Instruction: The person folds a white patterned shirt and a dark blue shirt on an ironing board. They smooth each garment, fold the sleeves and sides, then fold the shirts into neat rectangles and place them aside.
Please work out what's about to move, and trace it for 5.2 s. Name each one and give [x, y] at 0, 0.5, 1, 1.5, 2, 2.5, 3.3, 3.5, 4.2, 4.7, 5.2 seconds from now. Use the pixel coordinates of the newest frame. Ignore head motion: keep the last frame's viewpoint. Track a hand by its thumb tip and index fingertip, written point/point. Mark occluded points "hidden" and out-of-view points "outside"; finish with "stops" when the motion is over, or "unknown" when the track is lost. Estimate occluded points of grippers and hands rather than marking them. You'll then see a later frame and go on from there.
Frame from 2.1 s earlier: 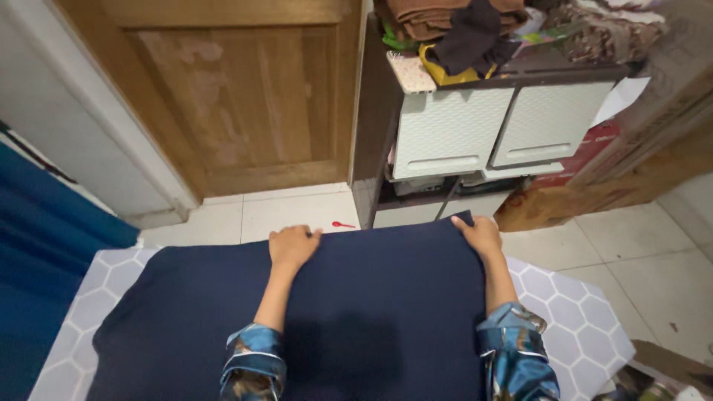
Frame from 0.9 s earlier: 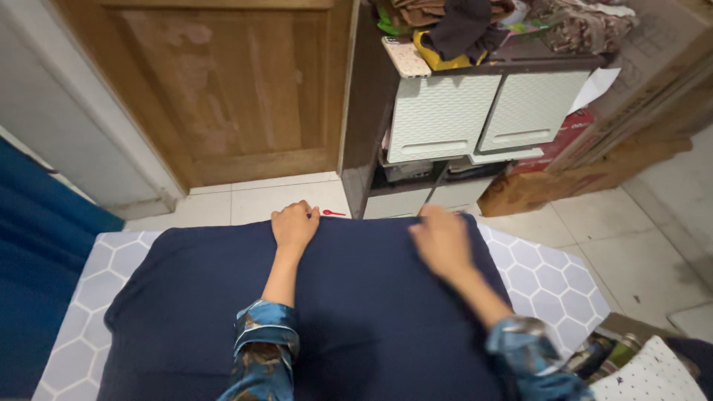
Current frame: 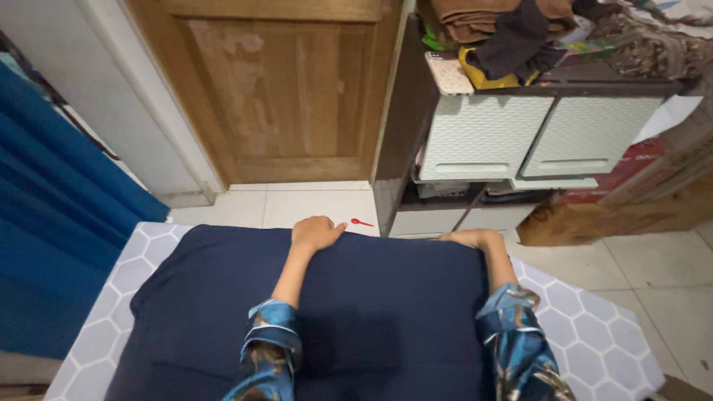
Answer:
dark blue T-shirt: [329, 312] [324, 314] [337, 332] [337, 360] [334, 367] [310, 351] [316, 339] [314, 339] [317, 342] [312, 354] [322, 353]
left hand: [346, 224]/[331, 233] [333, 223]/[308, 224] [255, 252]/[263, 239] [235, 346]/[243, 313] [263, 348]/[250, 327] [457, 327]/[447, 282] [465, 366]/[452, 296] [461, 371]/[450, 299] outside/[377, 358] [141, 338]/[146, 334] [179, 272]/[147, 263]
right hand: [436, 239]/[437, 254] [449, 235]/[456, 233] [489, 243]/[500, 233] [545, 351]/[537, 343] [544, 347]/[543, 340] [488, 280]/[497, 284] [496, 286]/[503, 272] [430, 315]/[428, 282] [443, 294]/[469, 259] [200, 351]/[202, 320] [339, 313]/[341, 279]

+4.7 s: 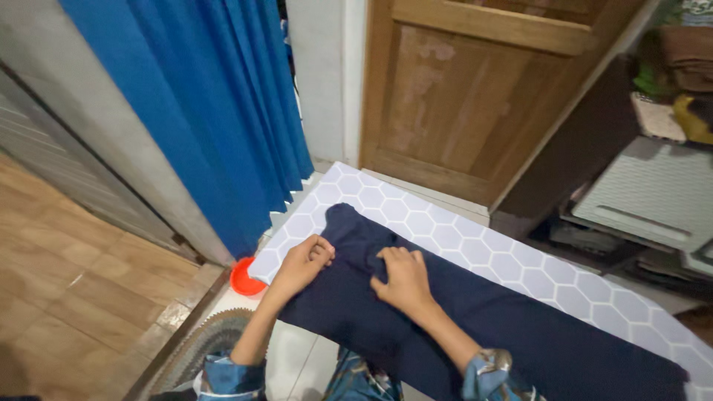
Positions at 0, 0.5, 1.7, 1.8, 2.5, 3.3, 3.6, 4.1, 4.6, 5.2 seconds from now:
dark blue T-shirt: [457, 323] [458, 329] [465, 316] [462, 318] [467, 336] [463, 333] [471, 329] [463, 329] stops
left hand: [331, 251]/[332, 251] [358, 216]/[337, 201] [350, 267]/[357, 252] [351, 263]/[352, 254] [361, 317]/[363, 308] [326, 312]/[334, 299] [334, 355]/[326, 348] [352, 238]/[350, 252] [371, 249]/[354, 248] [339, 252]/[347, 227]
right hand: [370, 278]/[378, 256] [488, 301]/[496, 273] [380, 324]/[366, 306] [373, 322]/[365, 307] [398, 354]/[400, 335] [424, 334]/[429, 328] [426, 345]/[424, 340] [426, 261]/[430, 262] [420, 273]/[433, 260] [420, 274]/[438, 254]

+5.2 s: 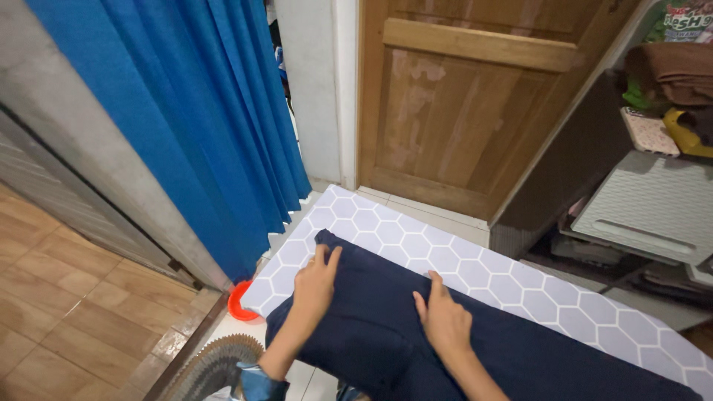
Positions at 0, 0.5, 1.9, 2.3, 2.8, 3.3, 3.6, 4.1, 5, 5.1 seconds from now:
dark blue T-shirt: [462, 348] [462, 355] [463, 344] [456, 337] [442, 329] [439, 324] [427, 319] [413, 318] [425, 319] [423, 319]
left hand: [333, 275]/[340, 248] [378, 272]/[378, 258] [415, 294]/[402, 255] [375, 251]/[361, 223] outside/[613, 364] [582, 342]/[584, 323] [563, 321]/[544, 279] [530, 343]/[535, 296] [544, 346]/[550, 307] [557, 362]/[566, 339]
right hand: [416, 294]/[434, 273] [519, 307]/[528, 289] [542, 333]/[569, 308] [655, 373]/[698, 364] outside [637, 394]/[669, 370] [543, 379]/[572, 336] [567, 359]/[587, 332] outside/[619, 389] outside/[631, 400]

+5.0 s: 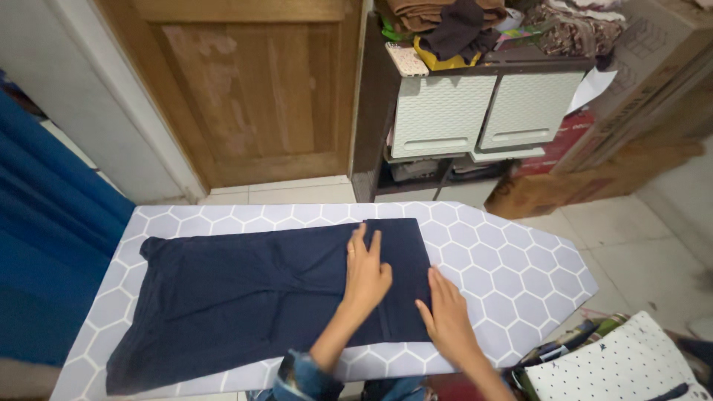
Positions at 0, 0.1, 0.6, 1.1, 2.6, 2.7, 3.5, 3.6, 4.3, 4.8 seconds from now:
dark blue T-shirt: [278, 295] [277, 295] [254, 284] [232, 291] [225, 302] [225, 303] [210, 297] [212, 297] [268, 249] [282, 267]
left hand: [380, 265]/[374, 232] [388, 273]/[391, 251] [359, 258]/[353, 252] [218, 257]/[243, 262] [183, 257]/[169, 237] [178, 252]/[162, 233] [139, 306]/[114, 288] [153, 310]/[136, 287] [155, 244]/[192, 222] [274, 301]/[244, 274]
right hand: [417, 302]/[432, 269] [421, 303]/[443, 272] [330, 307]/[341, 285] [330, 296]/[337, 268] [260, 253]/[283, 223] [259, 252]/[283, 222] [262, 287]/[288, 248] [266, 277]/[284, 251] [283, 329]/[240, 332] [261, 301]/[255, 264]

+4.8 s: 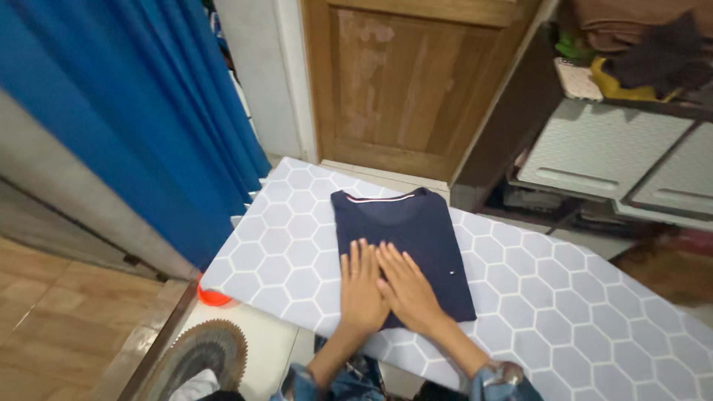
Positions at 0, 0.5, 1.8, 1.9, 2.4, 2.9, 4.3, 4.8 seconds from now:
dark blue T-shirt: [403, 254] [397, 257] outside outside outside outside hidden hidden
left hand: [384, 281]/[367, 246] [349, 258]/[326, 242] outside outside outside [558, 378]/[566, 332] outside outside
right hand: [380, 278]/[384, 242] [442, 242]/[454, 228] outside outside outside outside [231, 304]/[206, 280] [225, 297]/[204, 278]

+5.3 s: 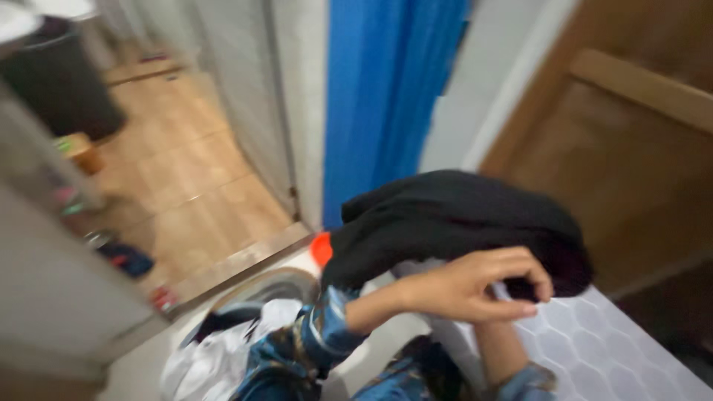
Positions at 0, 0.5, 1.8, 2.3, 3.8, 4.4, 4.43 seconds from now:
black T-shirt: [457, 223] [545, 346] outside [648, 313] [683, 369] outside outside
left hand: [522, 307]/[519, 293] [556, 255]/[553, 248] outside outside [529, 194]/[533, 192] [607, 54]/[612, 28] [612, 50]/[615, 22]
right hand: [491, 244]/[480, 224] outside outside outside/[543, 376] outside outside outside

